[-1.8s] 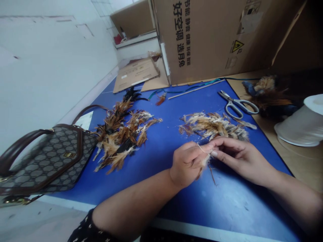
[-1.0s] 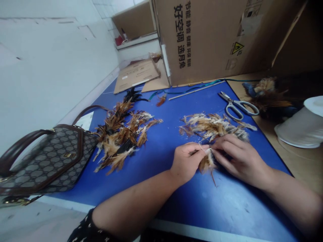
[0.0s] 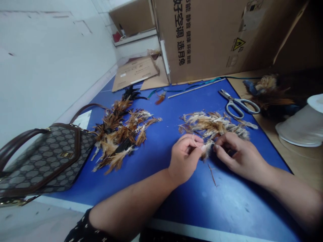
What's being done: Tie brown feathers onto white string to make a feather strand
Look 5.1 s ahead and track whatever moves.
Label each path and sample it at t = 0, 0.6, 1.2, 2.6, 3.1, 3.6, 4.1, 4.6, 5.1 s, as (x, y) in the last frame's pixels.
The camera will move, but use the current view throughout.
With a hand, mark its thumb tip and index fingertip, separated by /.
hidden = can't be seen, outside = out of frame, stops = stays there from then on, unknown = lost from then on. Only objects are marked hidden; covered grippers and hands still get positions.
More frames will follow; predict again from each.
brown and cream feather bundle: (206, 151) (209, 169) (205, 169) (211, 166) (212, 169) (209, 170) (208, 170) (207, 167) (210, 167)
thin white string: (210, 144) (210, 153) (209, 155) (209, 153) (211, 153) (208, 155) (202, 149) (202, 149) (206, 147)
left hand: (203, 147)/(200, 151) (207, 152)/(204, 155) (203, 154)/(199, 156) (208, 154)/(205, 153) (207, 156)/(205, 157) (207, 155)/(205, 155) (205, 149)/(201, 150) (203, 149)/(198, 144) (203, 155)/(207, 157)
right hand: (217, 147)/(218, 149) (217, 154)/(212, 156) (216, 157)/(215, 161) (213, 151)/(207, 148) (217, 150)/(210, 145) (211, 157)/(206, 153) (210, 158)/(206, 159) (210, 155)/(208, 158) (210, 153)/(210, 157)

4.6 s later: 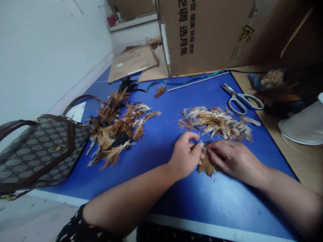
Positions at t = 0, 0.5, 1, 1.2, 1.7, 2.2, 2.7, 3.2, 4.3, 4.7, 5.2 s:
brown and cream feather bundle: (207, 163) (210, 163) (209, 163) (210, 163) (210, 162) (204, 153) (208, 157) (197, 144) (184, 131) (181, 130) (184, 132)
thin white string: (202, 145) (207, 143) (207, 145) (207, 146) (207, 148) (209, 147) (212, 146) (213, 134) (205, 126) (203, 127) (195, 129)
left hand: (203, 145)/(198, 140) (204, 151)/(207, 154) (204, 150)/(206, 154) (203, 150)/(205, 155) (200, 153)/(202, 154) (197, 155)/(199, 155) (207, 150)/(206, 141) (198, 137)/(197, 142) (186, 123)/(185, 126) (188, 124)/(186, 125) (188, 122)/(185, 127)
right hand: (210, 152)/(208, 154) (211, 149)/(210, 153) (210, 149)/(209, 154) (209, 149)/(210, 154) (211, 148)/(210, 154) (215, 148)/(214, 152) (217, 146)/(217, 150) (228, 133)/(228, 139) (232, 127)/(231, 133) (230, 129)/(229, 134) (207, 154)/(205, 155)

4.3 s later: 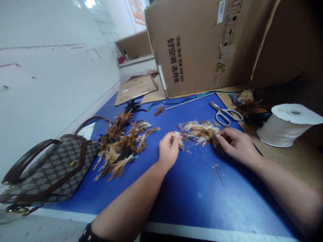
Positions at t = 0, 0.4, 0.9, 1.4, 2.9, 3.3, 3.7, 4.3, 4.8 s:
grey-handled scissors: (224, 114) (224, 114) (224, 114) (224, 114) (223, 112) (201, 159) (198, 168) (196, 160) (194, 162)
thin white string: (196, 136) (195, 138) (188, 140) (188, 140) hidden hidden hidden hidden hidden
left hand: (180, 135)/(180, 137) (182, 135)/(181, 137) (181, 134)/(181, 139) (181, 135)/(182, 139) (179, 131)/(183, 136) (179, 129)/(180, 134) (178, 130)/(180, 133) (186, 135)/(185, 141) (183, 134)/(185, 143)
right hand: (217, 136)/(218, 141) (215, 137)/(216, 142) (199, 160)/(198, 162) (234, 160)/(232, 161) (222, 115)/(225, 115) (199, 157)/(197, 166) (199, 161)/(191, 178) (195, 156)/(192, 170) (195, 156)/(191, 172)

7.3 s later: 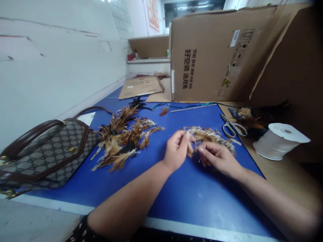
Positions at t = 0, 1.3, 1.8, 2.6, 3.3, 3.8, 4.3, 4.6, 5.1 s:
brown and cream feather bundle: (190, 147) hidden hidden (149, 136) stops
thin white string: (196, 146) (183, 178) (183, 178) (183, 177) (193, 164) (193, 162) (190, 163) (189, 162) (195, 159)
small pale brown feather tuft: hidden hidden hidden (192, 131) (195, 138) (199, 151) (196, 156) (193, 153) (196, 155)
left hand: (190, 133)/(191, 139) (183, 128)/(182, 127) (182, 120)/(182, 122) (193, 128)/(194, 130) (194, 132)/(188, 134) (196, 148)/(193, 151) (192, 149)/(194, 151) (191, 146)/(191, 150) (197, 153)/(199, 153)
right hand: (198, 149)/(200, 159) (193, 180)/(194, 188) (193, 180)/(195, 188) (193, 180)/(194, 187) (199, 167)/(197, 173) (199, 152)/(198, 160) (196, 156)/(198, 167) (199, 153)/(198, 165) (199, 151)/(199, 167)

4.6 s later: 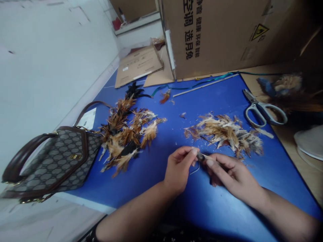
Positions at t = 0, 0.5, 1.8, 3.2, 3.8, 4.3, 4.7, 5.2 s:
thin white string: (195, 170) (202, 167) (197, 161) (199, 157) (194, 162) (200, 163) hidden hidden
small pale brown feather tuft: (201, 157) (205, 161) (190, 156) (195, 158) (189, 154) (198, 159) (201, 160) (198, 159)
slim dark brown feathers: hidden hidden hidden (213, 149) (212, 147) (206, 153) (204, 166) (202, 169)
left hand: (197, 150)/(199, 152) (205, 158)/(209, 157) (187, 147)/(190, 147) (193, 159)/(198, 160) (186, 154)/(191, 153) (198, 152)/(199, 159) (201, 156)/(202, 162) (199, 154)/(199, 161)
right hand: (207, 160)/(207, 171) (208, 158)/(209, 175) (215, 149)/(213, 148) (218, 149)/(213, 145) (217, 142)/(216, 142) (209, 153)/(210, 161) (202, 158)/(204, 170) (198, 163)/(202, 174)

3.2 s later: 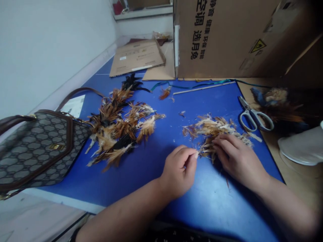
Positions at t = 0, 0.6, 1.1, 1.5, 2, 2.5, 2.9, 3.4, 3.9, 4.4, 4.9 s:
thin white string: (200, 154) (196, 158) (199, 161) hidden hidden hidden hidden (206, 159) (209, 148) (202, 157) hidden
small pale brown feather tuft: (196, 155) (191, 151) (197, 156) (200, 157) (198, 156) (198, 157) (198, 158) (203, 163) (195, 156) (201, 161) (202, 164)
slim dark brown feathers: (211, 148) (211, 146) (206, 151) (204, 164) (202, 166) (202, 168) (198, 174) (203, 182) (200, 173) (207, 176) (204, 178)
left hand: (194, 155)/(199, 157) (188, 150)/(194, 150) (199, 150)/(198, 156) (201, 154)/(201, 159) (199, 151)/(198, 159) (201, 153)/(201, 161) (200, 153)/(200, 160) (207, 163)/(205, 171) (199, 151)/(201, 159) (207, 157)/(203, 168) (208, 160)/(205, 171)
right hand: (215, 148)/(211, 144) (216, 141)/(215, 142) (209, 151)/(209, 159) (203, 156)/(203, 167) (199, 160)/(200, 171) (199, 159)/(201, 174) (204, 157)/(203, 163) (206, 157)/(208, 163) (221, 149)/(222, 151) (206, 157)/(205, 158) (207, 163)/(201, 160)

